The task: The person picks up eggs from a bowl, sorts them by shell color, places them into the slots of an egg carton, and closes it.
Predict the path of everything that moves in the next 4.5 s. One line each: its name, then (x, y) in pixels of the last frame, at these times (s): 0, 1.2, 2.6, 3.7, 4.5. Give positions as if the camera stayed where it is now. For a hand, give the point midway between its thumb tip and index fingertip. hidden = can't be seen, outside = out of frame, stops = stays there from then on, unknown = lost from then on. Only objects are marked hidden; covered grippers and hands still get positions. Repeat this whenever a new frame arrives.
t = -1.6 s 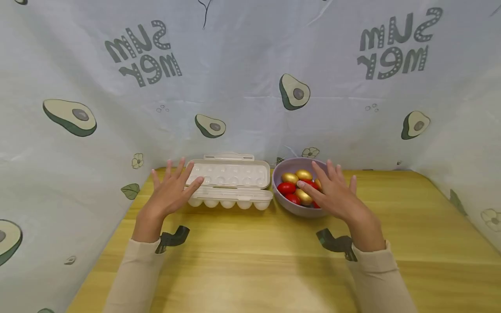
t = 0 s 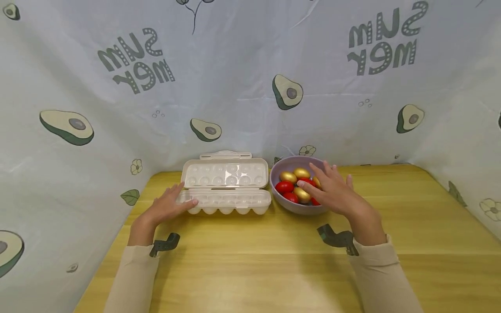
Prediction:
left hand: (197, 191) (199, 201) (201, 204) stops
right hand: (315, 174) (317, 176) (310, 187) (307, 192) (307, 195)

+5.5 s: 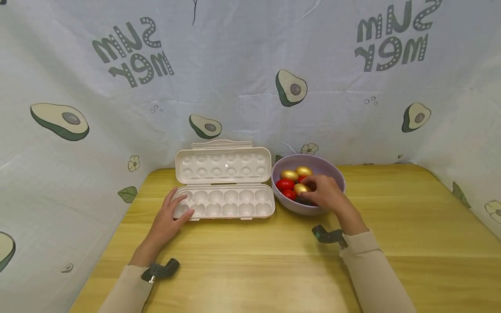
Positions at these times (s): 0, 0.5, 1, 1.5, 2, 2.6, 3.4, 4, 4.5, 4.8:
golden egg: (301, 190) (301, 188) (302, 186) (302, 184) (301, 180) (293, 180) (284, 177) (274, 177) (269, 178) (268, 181)
right hand: (310, 191) (311, 188) (312, 185) (312, 182) (311, 177) (302, 179) (293, 177) (282, 176) (278, 179) (276, 182)

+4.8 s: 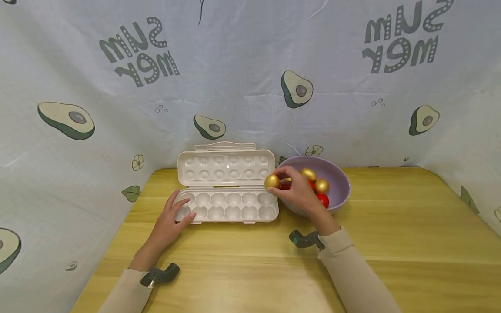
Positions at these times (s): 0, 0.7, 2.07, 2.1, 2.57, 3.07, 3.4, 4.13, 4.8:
golden egg: (272, 183) (269, 186) (268, 190) (268, 190) (267, 192) (265, 198) stops
right hand: (280, 183) (277, 187) (275, 192) (275, 193) (274, 194) (277, 196) (277, 195) (277, 192) (280, 186)

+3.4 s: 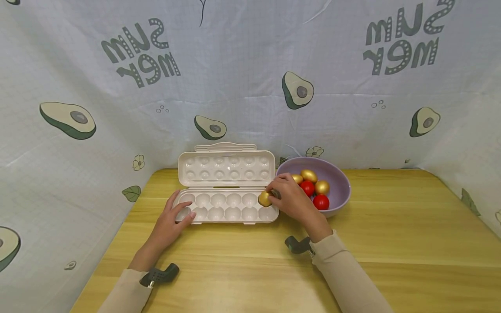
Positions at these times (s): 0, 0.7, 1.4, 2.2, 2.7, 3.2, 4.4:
right hand: (277, 196) (277, 193) (281, 186) (311, 171) (320, 170) (327, 171) (329, 179)

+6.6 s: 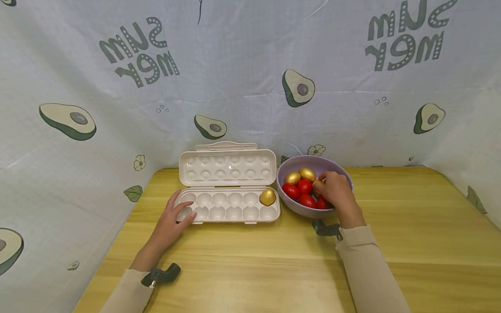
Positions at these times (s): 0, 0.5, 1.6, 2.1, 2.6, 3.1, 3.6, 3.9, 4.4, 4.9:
golden egg: (318, 186) (318, 185) (320, 179) (320, 178) (321, 178) (321, 177) (319, 176) (319, 175) (314, 173) (303, 172)
right hand: (328, 183) (326, 183) (330, 178) (329, 178) (330, 178) (330, 178) (330, 176) (329, 175) (324, 171) (312, 171)

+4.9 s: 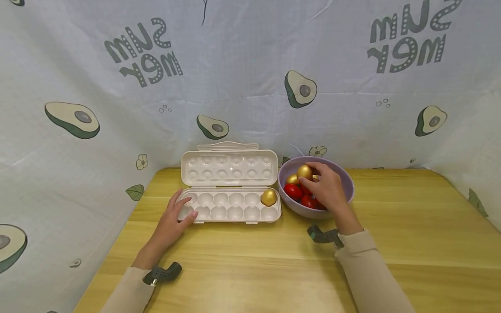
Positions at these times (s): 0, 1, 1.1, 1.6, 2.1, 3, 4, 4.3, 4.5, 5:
golden egg: (305, 173) (289, 174) (288, 175) (281, 177) (272, 178) (261, 183) (256, 194) stops
right hand: (314, 172) (296, 174) (294, 174) (288, 178) (280, 177) (268, 182) (263, 196) stops

